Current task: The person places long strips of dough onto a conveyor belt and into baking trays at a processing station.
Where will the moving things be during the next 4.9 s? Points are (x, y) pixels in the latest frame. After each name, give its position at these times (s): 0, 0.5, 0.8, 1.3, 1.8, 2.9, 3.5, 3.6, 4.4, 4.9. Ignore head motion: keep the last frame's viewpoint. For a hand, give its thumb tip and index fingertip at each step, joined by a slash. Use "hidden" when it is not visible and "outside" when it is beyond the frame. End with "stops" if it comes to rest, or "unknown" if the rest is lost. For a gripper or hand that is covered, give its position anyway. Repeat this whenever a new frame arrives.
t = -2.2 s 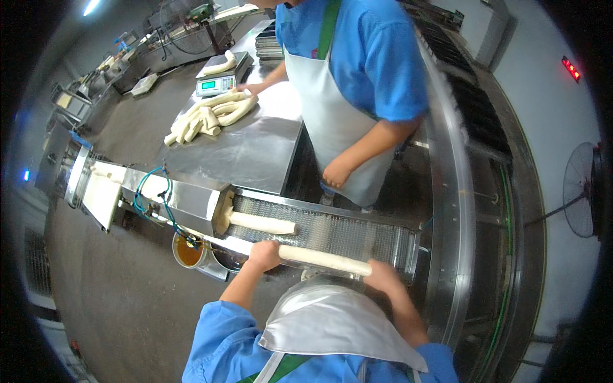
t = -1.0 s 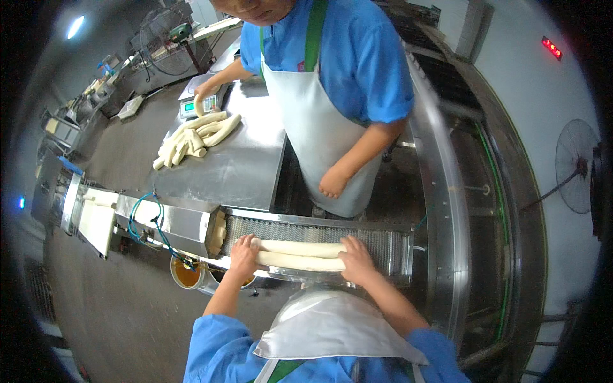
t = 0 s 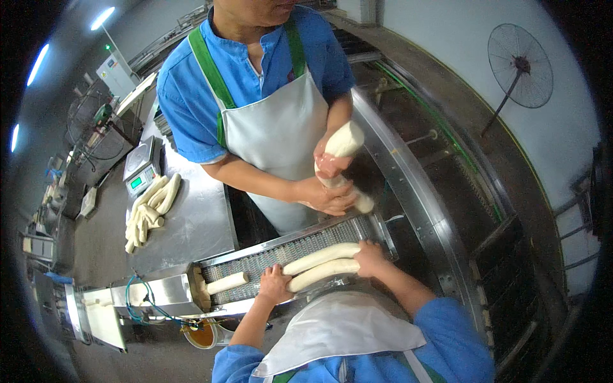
long pale dough strip: (323, 271) (346, 263) (347, 261) (350, 265) (492, 219) (462, 165) (462, 165) (462, 165) (450, 156) (447, 149)
long pale dough strip: (320, 257) (344, 250) (361, 249) (385, 253) (517, 237) (496, 197) (472, 190) (467, 190) (463, 186) (463, 186)
left hand: (292, 294)/(291, 280) (316, 288)/(314, 272) (304, 267)/(313, 266) (319, 259)/(327, 259) (473, 192)/(472, 176) (315, 268)/(315, 260) (322, 272)/(321, 270) (315, 277)/(315, 276) (319, 290)/(318, 282) (319, 287)/(321, 282)
right hand: (362, 269)/(359, 261) (368, 282)/(367, 276) (386, 266)/(377, 264) (394, 263)/(380, 264) (495, 277)/(492, 260) (493, 196)/(489, 198) (453, 192)/(460, 196) (449, 192)/(458, 198) (460, 142)/(457, 148) (452, 140)/(465, 144)

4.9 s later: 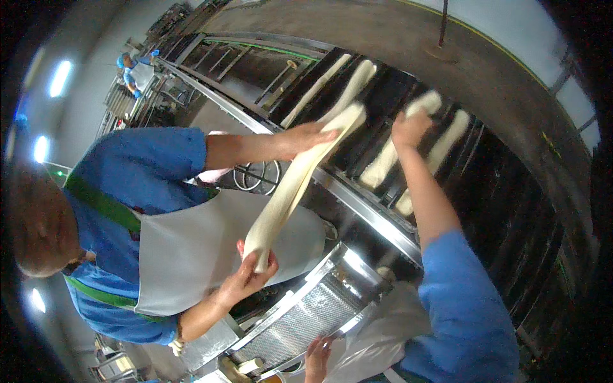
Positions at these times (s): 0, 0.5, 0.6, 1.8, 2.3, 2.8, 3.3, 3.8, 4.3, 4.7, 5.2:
long pale dough strip: (396, 144) (379, 121) (372, 119) (245, 188) stops
long pale dough strip: (249, 367) (249, 367) (249, 367) (271, 359) (283, 354) (289, 348) (312, 355) (320, 343) (321, 355) (297, 359) (308, 353)
left hand: (320, 345)/(322, 337) (318, 335)/(318, 329) (317, 334)/(317, 328) (310, 337)/(298, 329) (295, 341)/(287, 334) (303, 331)/(296, 319) (307, 347)/(301, 337) (317, 336)/(311, 327) (313, 348)/(310, 340) (283, 360)/(283, 354) (289, 353)/(290, 345)
right hand: (399, 114)/(422, 109) (357, 152)/(363, 155) (347, 159)/(357, 160) (364, 302)/(358, 300) (329, 317)/(320, 318) (332, 299)/(325, 294) (359, 316)/(357, 308) (370, 302)/(364, 292) (372, 309)/(364, 301) (336, 323)/(327, 320) (345, 317)/(336, 311)

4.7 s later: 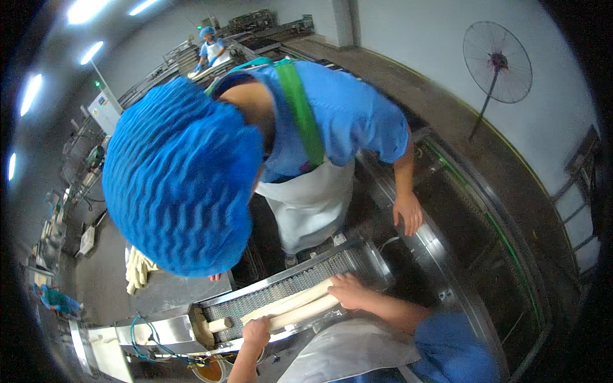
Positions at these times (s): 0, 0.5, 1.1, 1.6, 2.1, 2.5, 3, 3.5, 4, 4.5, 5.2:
long pale dough strip: (303, 313) (314, 310) (343, 296) (364, 292) (353, 295) (335, 303) (339, 302) (365, 295) (510, 260) (404, 139) (404, 139)
long pale dough strip: (290, 303) (313, 294) (330, 281) (342, 274) (337, 282) (318, 291) (331, 287) (388, 273) (522, 245) (505, 255) (509, 234)
long pale dough strip: (219, 325) (219, 325) (219, 325) (219, 325) (219, 325) (219, 325) (219, 325) (219, 325) (379, 260) (391, 261) (397, 245)
left hand: (265, 329)/(268, 323) (276, 323)/(280, 315) (311, 316)/(315, 306) (330, 310)/(333, 300) (315, 308)/(319, 306) (295, 317)/(300, 315) (298, 310)/(301, 308) (335, 289)/(337, 290) (368, 283)/(371, 259) (366, 271)/(367, 269) (370, 266)/(371, 256)
right hand: (343, 298)/(335, 294) (351, 296)/(344, 290) (376, 293)/(372, 282) (384, 302)/(381, 298) (389, 288)/(378, 290) (365, 307)/(358, 297) (369, 293)/(362, 297) (406, 312)/(406, 293) (496, 275)/(503, 272) (486, 272)/(486, 278) (506, 249)/(508, 245)

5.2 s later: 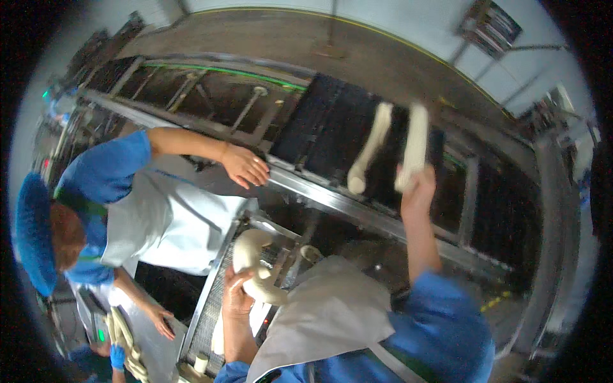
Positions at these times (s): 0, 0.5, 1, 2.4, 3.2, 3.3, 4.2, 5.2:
long pale dough strip: (416, 148) (356, 140) (90, 122) stops
long pale dough strip: (248, 267) (224, 266) (219, 241) (273, 103) (86, 139) stops
long pale dough strip: hidden hidden hidden (194, 353) (194, 353) (194, 353) (207, 348) (235, 323)
left hand: (250, 273)/(249, 255) (277, 269)/(268, 241) (296, 258)/(281, 228) (271, 265)/(265, 254) (247, 307)/(241, 303) (243, 313)/(235, 308) (239, 307)/(227, 296) (244, 320)/(231, 310)
right hand: (416, 173)/(417, 164) (352, 178)/(354, 164) (292, 214)/(288, 204) (278, 123)/(294, 114) (288, 199)/(277, 185) (304, 219)/(296, 210) (340, 224)/(339, 220) (269, 276)/(255, 271)

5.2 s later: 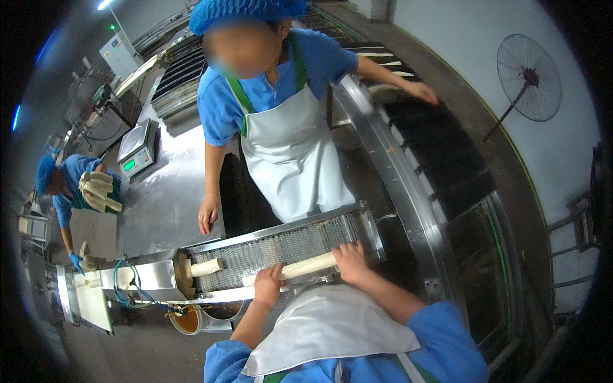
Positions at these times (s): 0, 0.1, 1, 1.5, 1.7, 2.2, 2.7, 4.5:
long pale dough strip: (299, 269) (305, 267) (312, 269) (302, 270) (302, 269) (285, 271) (304, 267) (503, 265)
long pale dough strip: (205, 268) (205, 268) (205, 268) (205, 268) (205, 268) (293, 235) (327, 238) (542, 284)
left hand: (281, 281)/(280, 265) (286, 280)/(286, 264) (279, 285)/(278, 276) (271, 283)/(268, 279) (269, 284)/(266, 280) (238, 281)/(240, 272) (271, 284)/(266, 275) (416, 254)/(419, 247)
right hand: (341, 263)/(336, 251) (347, 262)/(342, 251) (352, 272)/(351, 263) (344, 268)/(343, 261) (344, 265)/(342, 258) (324, 262)/(320, 254) (342, 256)/(337, 250) (480, 289)/(472, 277)

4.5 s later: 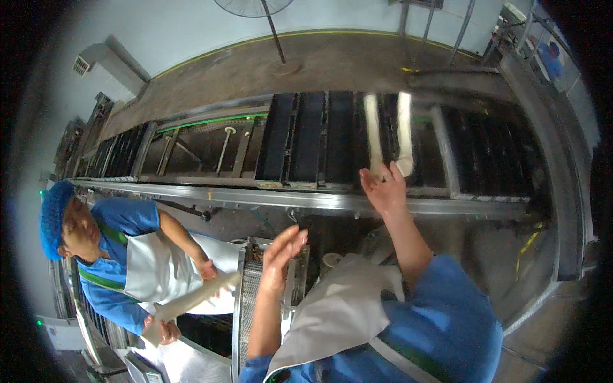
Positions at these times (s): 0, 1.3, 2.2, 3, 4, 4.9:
long pale dough strip: (374, 136) (276, 145) stops
long pale dough strip: (404, 134) (271, 154) (167, 274) stops
left hand: (291, 248)/(295, 231) (275, 344)/(276, 337) (280, 342)/(277, 340) (282, 359)/(277, 360) (269, 382)/outside outside
right hand: (394, 163)/(378, 163) (328, 154)/(331, 144) (319, 211)/(305, 196) (335, 231)/(329, 227) (333, 239)/(331, 237) (337, 246)/(334, 243)

